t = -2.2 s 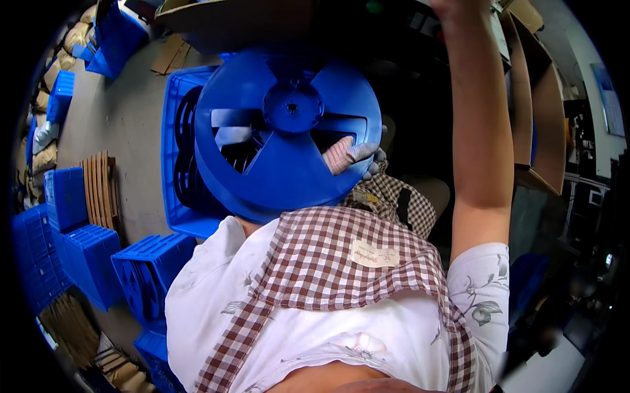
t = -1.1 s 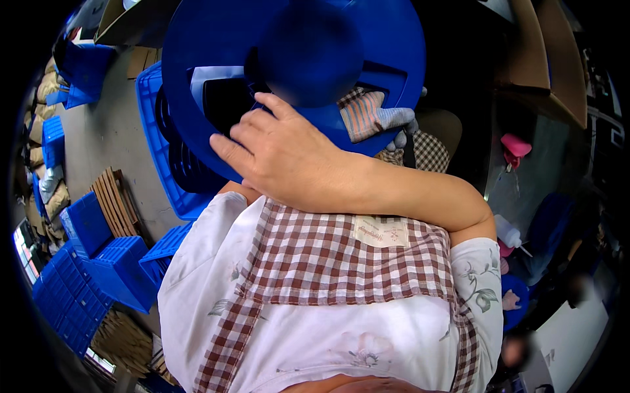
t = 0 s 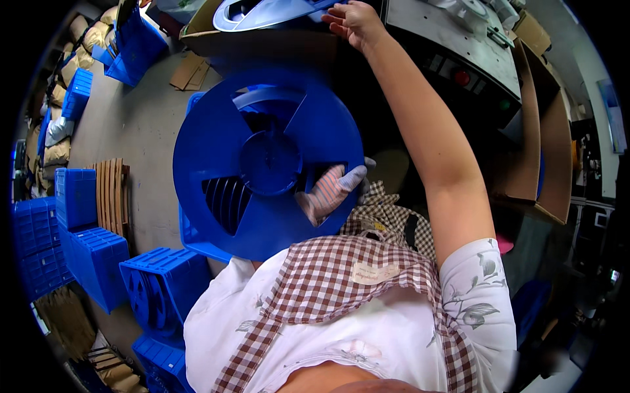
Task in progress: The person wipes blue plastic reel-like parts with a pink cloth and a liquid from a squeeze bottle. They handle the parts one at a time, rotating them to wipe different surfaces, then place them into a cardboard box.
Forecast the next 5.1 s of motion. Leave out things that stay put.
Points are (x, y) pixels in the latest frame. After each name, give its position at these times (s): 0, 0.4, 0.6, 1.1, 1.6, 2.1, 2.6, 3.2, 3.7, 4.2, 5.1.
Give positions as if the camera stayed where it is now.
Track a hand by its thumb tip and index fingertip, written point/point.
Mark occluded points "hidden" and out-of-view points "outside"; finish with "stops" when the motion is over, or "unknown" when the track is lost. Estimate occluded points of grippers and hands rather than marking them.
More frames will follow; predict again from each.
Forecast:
blue plastic reel disc: (278, 10) outside outside outside outside outside outside outside outside outside hidden
blue plastic reel disc: (270, 162) (262, 164) (260, 155) (296, 142) (313, 141) (325, 138) (385, 161) (369, 154) (374, 82) outside hidden
blue plastic reel disc: hidden hidden hidden hidden hidden hidden (275, 147) (277, 135) (223, 162) (218, 206) (268, 155)
left hand: (367, 167)/(372, 166) (362, 162)/(365, 162) (366, 153)/(373, 159) (397, 188)/(397, 187) (393, 192)/(393, 191) (393, 189)/(393, 187) (358, 139)/(350, 132) (327, 175)/(324, 171) (282, 114)/(286, 116) (279, 142)/(280, 140) (380, 179)/(382, 187)
right hand: (333, 4)/(329, 4) (321, 75)/(313, 56) (357, 126)/(346, 110) (394, 167)/(388, 150) (376, 193)/(368, 173) (358, 202)/(353, 184) (459, 274)/(387, 169) (349, 264)/(351, 168) (494, 113)/(476, 98) outside (367, 163)/(358, 149)

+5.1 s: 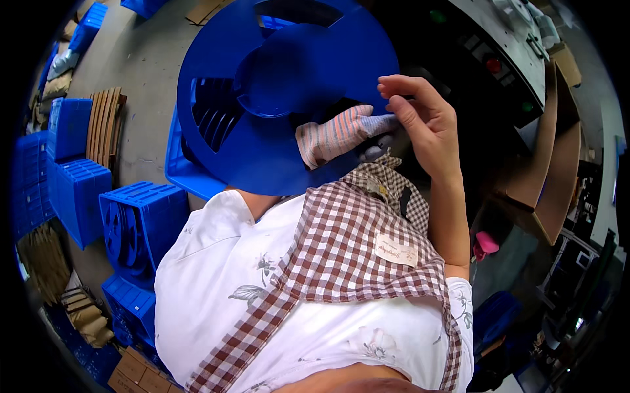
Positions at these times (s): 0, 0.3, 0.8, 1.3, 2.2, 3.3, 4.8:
blue plastic reel disc: (285, 74) (324, 86) (384, 91) (413, 110) (535, 193) (547, 234) hidden
left hand: (394, 128)/(393, 138) (420, 159)/(415, 169) (426, 189)/(422, 194) (423, 180)/(418, 168) (466, 145)/(462, 145) (417, 236)/(416, 236) (361, 331)/(353, 328)
right hand: (391, 98)/(384, 83) (435, 119)/(430, 103) (466, 173)/(468, 159) (470, 194)/(476, 171) (528, 263)/(526, 250) (491, 257)/(495, 247) (252, 205)/(253, 223)

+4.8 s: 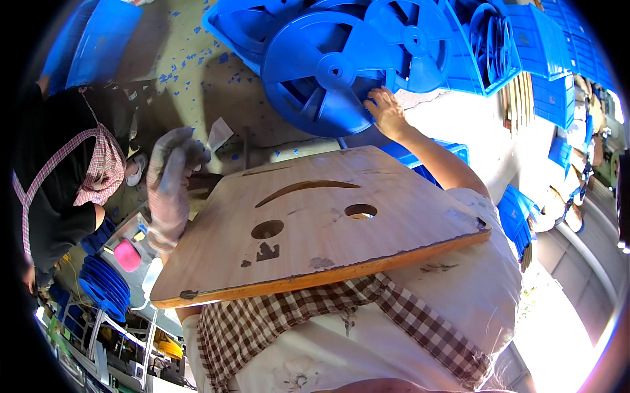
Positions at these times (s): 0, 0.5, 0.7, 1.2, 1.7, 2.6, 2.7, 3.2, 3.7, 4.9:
stack of blue reel discs: (411, 41) (411, 41) (411, 41) (433, 46) (437, 47) (338, 12) (337, 17) (327, 14) outside (162, 324)
blue plastic reel disc: (335, 72) (273, 41) (372, 21) (439, 47) (443, 48) (341, 9) (338, 14) (330, 12) outside (157, 311)
left hand: (180, 149)/(188, 133) (200, 152)/(206, 141) (195, 160)/(200, 149) (195, 168)/(198, 156) (191, 173)/(193, 161) (195, 181)/(196, 171) (194, 179)/(194, 168) (204, 185)/(203, 175) (174, 185)/(173, 175) (229, 389)/(210, 370)
right hand: (374, 116)/(364, 99) (320, 85)/(331, 68) (383, 59)/(399, 51) (391, 68)/(406, 57) (389, 70)/(412, 55) (311, 63)/(324, 45) (304, 80)/(309, 60) (317, 80)/(311, 53) unknown

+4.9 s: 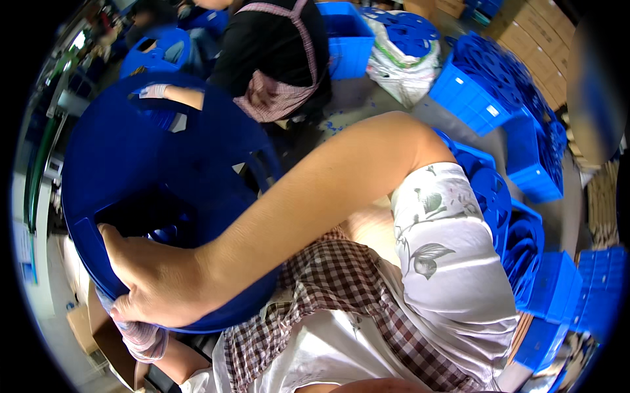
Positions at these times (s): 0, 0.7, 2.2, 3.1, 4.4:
stack of blue reel discs: (175, 196) (210, 334) (270, 353) stops
blue plastic reel disc: (177, 192) (206, 332) (252, 342) (174, 305) (182, 271)
left hand: (104, 296)/(112, 271) (247, 369)/(246, 350) (309, 371)/(301, 356) (314, 378)/(310, 369) (318, 386)/(312, 372)
right hand: (130, 318)/(109, 235) (283, 350)/(258, 358) (318, 336)/(299, 355) (143, 258)/(144, 266) (150, 205)/(154, 219)

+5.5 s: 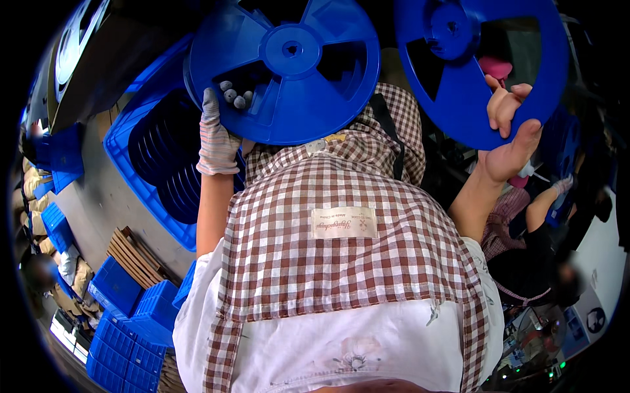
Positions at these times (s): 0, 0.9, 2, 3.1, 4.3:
blue plastic reel disc: (291, 49) (303, 48) (472, 37) (390, 29) (421, 42)
left hand: (206, 93)/(225, 87) (205, 104)/(232, 93) (201, 100)/(229, 92) (217, 100)/(239, 84) (227, 107)/(237, 98)
right hand: (540, 130)/(512, 79) (268, 148)/(258, 116) (547, 118)/(532, 85) (362, 80)/(380, 60) (444, 73)/(439, 28)

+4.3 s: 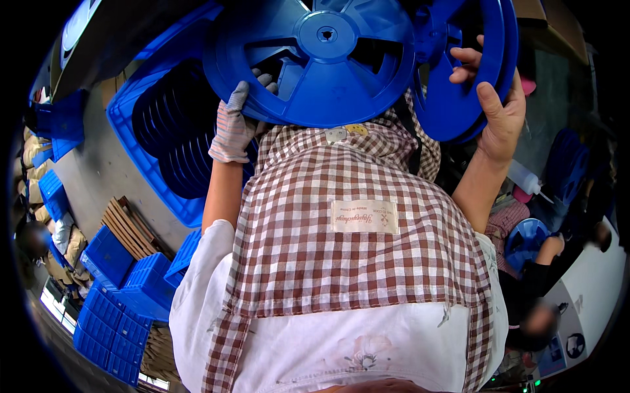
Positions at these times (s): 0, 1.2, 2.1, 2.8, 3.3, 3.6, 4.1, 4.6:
stack of blue reel discs: (323, 37) (317, 41) (338, 35) (332, 35) (295, 46) (302, 49) (283, 53) (310, 43)
blue plastic reel disc: (463, 49) (353, 31) (485, 39) (418, 34) (369, 34) (361, 40) (344, 21) (365, 33)
left hand: (245, 82)/(255, 73) (282, 84)/(294, 64) (260, 84)/(266, 72) (264, 85)/(269, 74) (271, 83)/(279, 70) (276, 83)/(279, 68) (269, 83)/(280, 66) (288, 78)/(288, 59)
right hand: (482, 86)/(481, 39) (299, 108)/(293, 63) (544, 97)/(525, 55) (399, 58)/(403, 30) (305, 90)/(321, 51) (309, 82)/(320, 46) (327, 59)/(334, 30) (297, 81)/(309, 47)

